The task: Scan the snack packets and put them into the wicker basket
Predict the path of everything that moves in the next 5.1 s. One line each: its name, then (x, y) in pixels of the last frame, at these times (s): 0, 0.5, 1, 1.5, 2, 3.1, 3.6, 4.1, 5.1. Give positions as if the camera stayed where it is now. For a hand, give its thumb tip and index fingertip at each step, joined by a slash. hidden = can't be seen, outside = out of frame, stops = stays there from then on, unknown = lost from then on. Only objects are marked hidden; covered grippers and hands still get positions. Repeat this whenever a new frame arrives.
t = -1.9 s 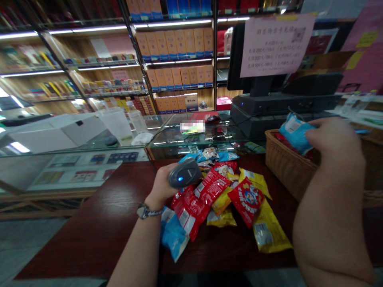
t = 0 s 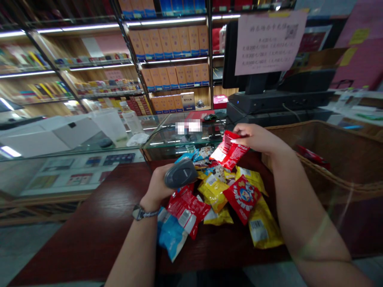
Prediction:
red snack packet: (229, 150) (244, 136) (335, 170) stops
red snack packet: (242, 199) (242, 199) (242, 199) (242, 195) (236, 149) (248, 132) (267, 139) (293, 147) (293, 147)
yellow snack packet: (251, 178) (251, 178) (251, 178) (251, 178) (251, 178) (251, 178) (251, 178) (249, 179) (219, 156)
left hand: (185, 183)/(186, 168) (185, 184)/(186, 173) (186, 183)/(186, 171) (184, 183)/(185, 171) (184, 184)/(185, 173) (186, 185)/(187, 171) (186, 185)/(187, 173) (186, 185)/(187, 171) (189, 186)/(190, 175)
right hand: (232, 142)/(233, 139) (248, 127)/(249, 125) (250, 146)/(245, 138) (230, 194)/(226, 184) (237, 132)/(240, 134) (259, 118)/(258, 122) (256, 134)/(264, 128) (243, 180)/(242, 170) (216, 143)/(224, 152)

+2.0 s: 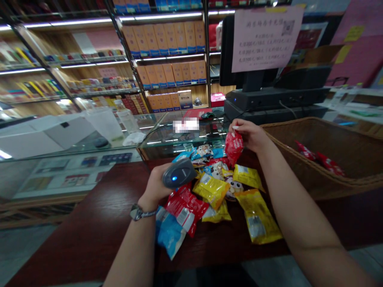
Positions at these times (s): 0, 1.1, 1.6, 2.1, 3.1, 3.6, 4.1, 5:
red snack packet: (233, 147) (245, 130) (264, 136) (289, 145) stops
yellow snack packet: (248, 177) (248, 177) (248, 177) (246, 177) (216, 155) (222, 147) (252, 147) (312, 147)
right hand: (234, 129)/(237, 132) (256, 115)/(255, 120) (253, 132)/(261, 126) (241, 178)/(240, 168) (214, 142)/(222, 150) (224, 132)/(231, 143) unknown

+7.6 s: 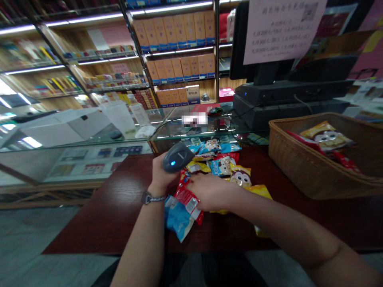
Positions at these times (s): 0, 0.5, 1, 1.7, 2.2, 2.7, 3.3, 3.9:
gray barcode scanner: (177, 159) (178, 159) (184, 164) (187, 164) (186, 164) (185, 164) (182, 161) (177, 160)
red snack packet: (189, 199) (191, 190) (226, 136) (224, 131) (226, 132) (262, 109) (338, 131) (338, 131)
left hand: (181, 166)/(178, 158) (184, 166)/(180, 156) (190, 172)/(189, 158) (190, 173)/(191, 159) (189, 173)/(189, 159) (188, 172)/(189, 158) (187, 170)/(184, 156) (181, 166)/(178, 156)
right hand: (196, 202)/(191, 192) (198, 199)/(190, 173) (228, 141)/(221, 121) (231, 146)/(225, 114) (232, 145)/(225, 114) (260, 122)/(269, 92) (227, 141)/(229, 138) (183, 224)/(182, 205)

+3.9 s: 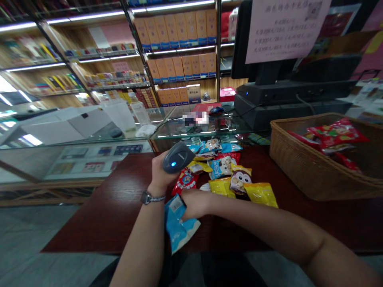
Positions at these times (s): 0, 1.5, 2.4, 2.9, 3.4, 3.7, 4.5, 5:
gray barcode scanner: (178, 159) (190, 165) (189, 166) (190, 166) (191, 167) (193, 168) stops
blue snack packet: (180, 224) (239, 150) (322, 136) stops
yellow snack packet: (241, 179) (241, 179) (240, 179) (241, 168) (242, 156) (239, 152) (297, 119) (314, 122)
yellow snack packet: (262, 195) (262, 195) (262, 195) (262, 195) (262, 195) (262, 195) (262, 195) (267, 205)
left hand: (181, 165)/(179, 155) (190, 174)/(193, 162) (191, 172)/(192, 165) (191, 174)/(192, 166) (192, 174)/(194, 167) stops
right hand: (183, 224)/(182, 204) (239, 143)/(230, 129) (245, 171)/(240, 162) (242, 167)/(240, 160) (243, 147)/(247, 145) (246, 143)/(246, 142) (304, 110)/(306, 101) (254, 189)/(244, 180)

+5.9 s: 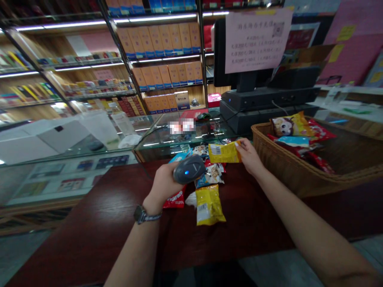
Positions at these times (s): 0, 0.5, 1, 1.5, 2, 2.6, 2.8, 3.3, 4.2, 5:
gray barcode scanner: (190, 170) (187, 176) (188, 176) (187, 177) (187, 177) (189, 179) (190, 179) (191, 180) (190, 179) (188, 176)
yellow snack packet: (225, 152) (227, 150) (264, 154) (317, 161) stops
blue snack packet: (216, 154) (216, 154) (216, 154) (216, 154) (216, 154) (222, 152) (225, 156) (213, 158) (215, 150) (245, 123)
wicker basket: (315, 156) (315, 156) (315, 156) (308, 157) (304, 157) stops
left hand: (188, 179)/(190, 171) (187, 183)/(189, 174) (188, 183)/(188, 176) (187, 183)/(188, 177) (187, 183)/(189, 174) (187, 184)/(190, 176) (189, 184)/(192, 175) (189, 186)/(190, 181) (187, 185)/(190, 178) (188, 183)/(188, 178)
right hand: (234, 144)/(236, 145) (241, 141)/(241, 140) (276, 142)/(287, 141) (265, 146)/(266, 144) (227, 152)/(222, 145) (232, 150)/(233, 148) (232, 149)/(231, 146) (213, 165)/(212, 151) (217, 162)/(215, 143) (243, 140)/(243, 123)

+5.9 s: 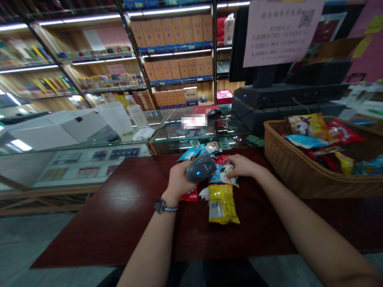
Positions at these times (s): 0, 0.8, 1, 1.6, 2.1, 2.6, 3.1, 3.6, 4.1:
blue snack packet: (225, 174) (233, 148) (233, 149) (232, 152) (236, 149) (239, 150) (330, 110) (340, 160) (340, 160)
yellow snack packet: (223, 205) (223, 205) (223, 205) (223, 205) (223, 205) (223, 205) (223, 205) (223, 205) (222, 181)
right hand: (228, 178)/(224, 167) (235, 148)/(231, 150) (233, 150)/(232, 153) (235, 145)/(218, 148) (246, 138)/(223, 144) (245, 144)/(227, 144) (295, 122)/(335, 94) (217, 186)/(220, 180) (222, 178)/(221, 170)

